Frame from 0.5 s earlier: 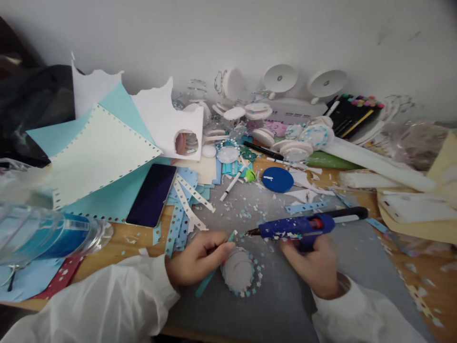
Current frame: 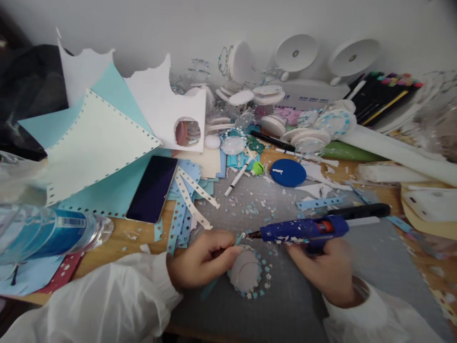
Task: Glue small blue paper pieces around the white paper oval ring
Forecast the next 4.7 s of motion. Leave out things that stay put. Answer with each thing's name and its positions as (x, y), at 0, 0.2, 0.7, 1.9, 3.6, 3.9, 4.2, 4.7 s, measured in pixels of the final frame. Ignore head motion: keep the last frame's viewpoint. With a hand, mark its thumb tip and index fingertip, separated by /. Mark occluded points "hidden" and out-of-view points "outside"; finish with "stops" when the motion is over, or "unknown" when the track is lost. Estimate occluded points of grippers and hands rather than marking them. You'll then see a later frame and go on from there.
blue hot glue gun: (306, 232) (306, 231) (306, 231) (307, 231) (412, 273) stops
teal tweezers: (220, 270) (219, 270) (219, 270) (220, 269) (210, 334) outside outside (287, 219)
left hand: (240, 249)/(222, 268) (241, 249)/(222, 268) (242, 248)/(223, 268) (243, 250)/(223, 269) (229, 270)/(231, 305) (269, 289)/(285, 332) (291, 301)/outside (240, 247)/(238, 251)

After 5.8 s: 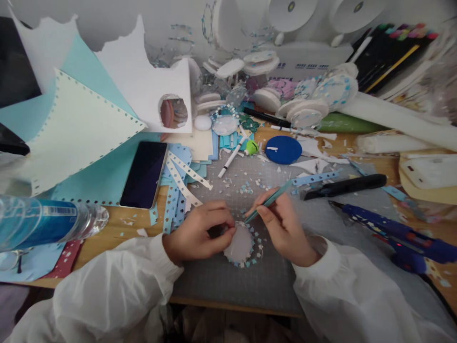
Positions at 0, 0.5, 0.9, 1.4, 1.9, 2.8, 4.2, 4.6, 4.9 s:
teal tweezers: (268, 201) (269, 200) (268, 201) (268, 201) (267, 202) (264, 204) (282, 199) (292, 204) (274, 219)
left hand: (234, 229)/(233, 236) (234, 230)/(233, 235) (234, 230)/(234, 236) (234, 232)/(234, 237) (235, 232)/(235, 236) (235, 230)/(238, 235) (233, 223)/(245, 222) (226, 212)/(233, 209) (233, 219)/(235, 212)
right hand: (259, 206)/(259, 206) (262, 203)/(261, 203) (260, 203)/(258, 205) (258, 204)/(258, 205) (258, 204)/(259, 205) (255, 207)/(257, 211) (264, 197)/(273, 202) (267, 204)/(287, 208) (262, 219)/(282, 226)

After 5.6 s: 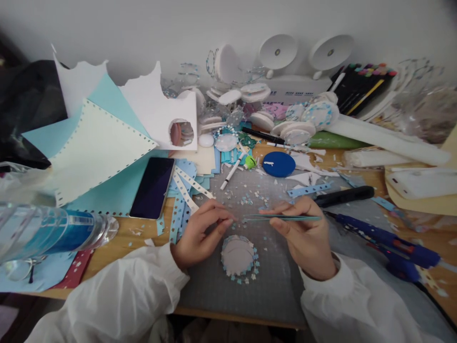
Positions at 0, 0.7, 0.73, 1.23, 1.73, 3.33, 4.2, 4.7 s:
blue hot glue gun: (393, 246) (393, 246) (393, 246) (393, 246) (393, 246) (434, 245) (293, 217) (292, 217)
teal tweezers: (282, 218) (275, 223) (275, 223) (280, 214) (262, 265) (219, 255) (220, 259) (221, 259)
left hand: (229, 221)/(237, 222) (235, 227)/(238, 227) (236, 227)/(238, 227) (234, 225)/(238, 224) (229, 225)/(233, 238) (231, 235)/(213, 246) (233, 244)/(216, 249) (234, 243)/(216, 249)
right hand: (271, 221)/(288, 219) (261, 227)/(280, 224) (261, 227)/(280, 225) (270, 213)/(285, 215) (251, 247)/(246, 260) (365, 235)/(382, 240) (277, 222)/(282, 229) (277, 223)/(281, 230)

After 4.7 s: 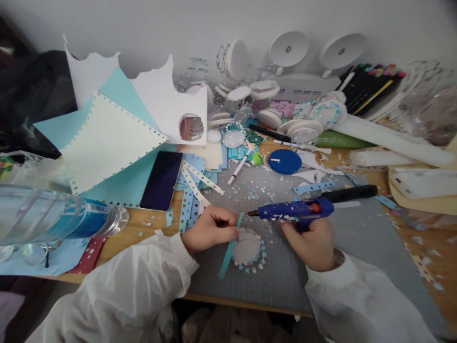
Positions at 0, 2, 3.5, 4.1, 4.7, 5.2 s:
blue hot glue gun: (298, 212) (400, 245) stops
teal tweezers: (231, 249) (235, 253) (275, 210) (273, 210) (273, 210) (269, 211)
left hand: (243, 234)/(225, 239) (245, 230)/(238, 242) (245, 235)/(247, 235) (246, 232)/(244, 235) (249, 232)/(245, 234) (252, 235)/(245, 236)
right hand: (283, 217)/(286, 224) (348, 251)/(348, 247) (274, 206)/(271, 210) (270, 209)/(269, 213) (270, 209)/(268, 211) (266, 206)/(264, 211)

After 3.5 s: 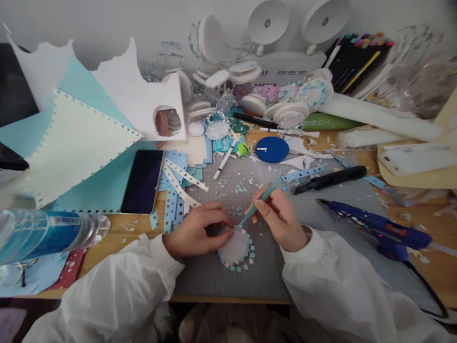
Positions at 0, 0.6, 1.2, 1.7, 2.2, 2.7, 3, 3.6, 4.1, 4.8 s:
teal tweezers: (258, 203) (257, 203) (257, 203) (253, 204) (252, 205) (278, 185) (319, 173) (267, 200) (260, 207) (299, 181)
left hand: (231, 231)/(233, 231) (232, 228)/(230, 231) (234, 228)/(231, 230) (237, 232)/(231, 233) (237, 231)/(231, 232) (236, 232)/(231, 233) (236, 232)/(234, 234) (226, 214)/(230, 211) (227, 218)/(223, 219) (221, 215)/(217, 219)
right hand: (257, 200)/(256, 203) (253, 203)/(253, 207) (253, 203)/(253, 205) (250, 200)/(249, 204) (249, 200)/(249, 204) (276, 181)/(275, 185) (304, 172)/(307, 167) (264, 205)/(265, 198) (254, 214)/(256, 209) (303, 175)/(297, 176)

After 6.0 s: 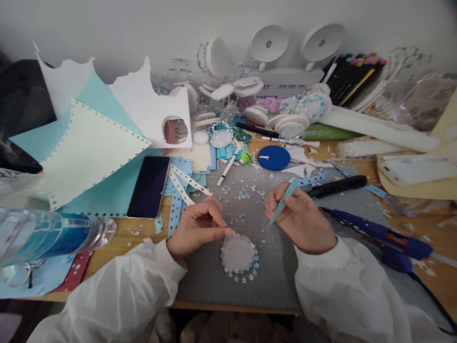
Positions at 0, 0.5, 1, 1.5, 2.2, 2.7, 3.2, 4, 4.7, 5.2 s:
teal tweezers: (282, 203) (265, 213) (263, 221) (263, 219) (262, 219) (270, 208) (317, 195) (275, 219) (273, 221) (315, 185)
left hand: (235, 234)/(221, 231) (233, 233)/(227, 235) (236, 246)/(227, 242) (236, 248)/(228, 242) (236, 249)/(227, 242) (236, 241)/(229, 238) (236, 234)/(228, 236) (234, 228)/(237, 223) (235, 230)/(235, 228) (217, 208)/(210, 228)
right hand: (283, 196)/(280, 198) (263, 216)/(265, 210) (261, 226)/(263, 220) (259, 226)/(261, 219) (258, 224)/(259, 219) (273, 211)/(274, 206) (323, 189)/(322, 186) (268, 222)/(270, 220) (261, 224)/(263, 222) (302, 185)/(309, 180)

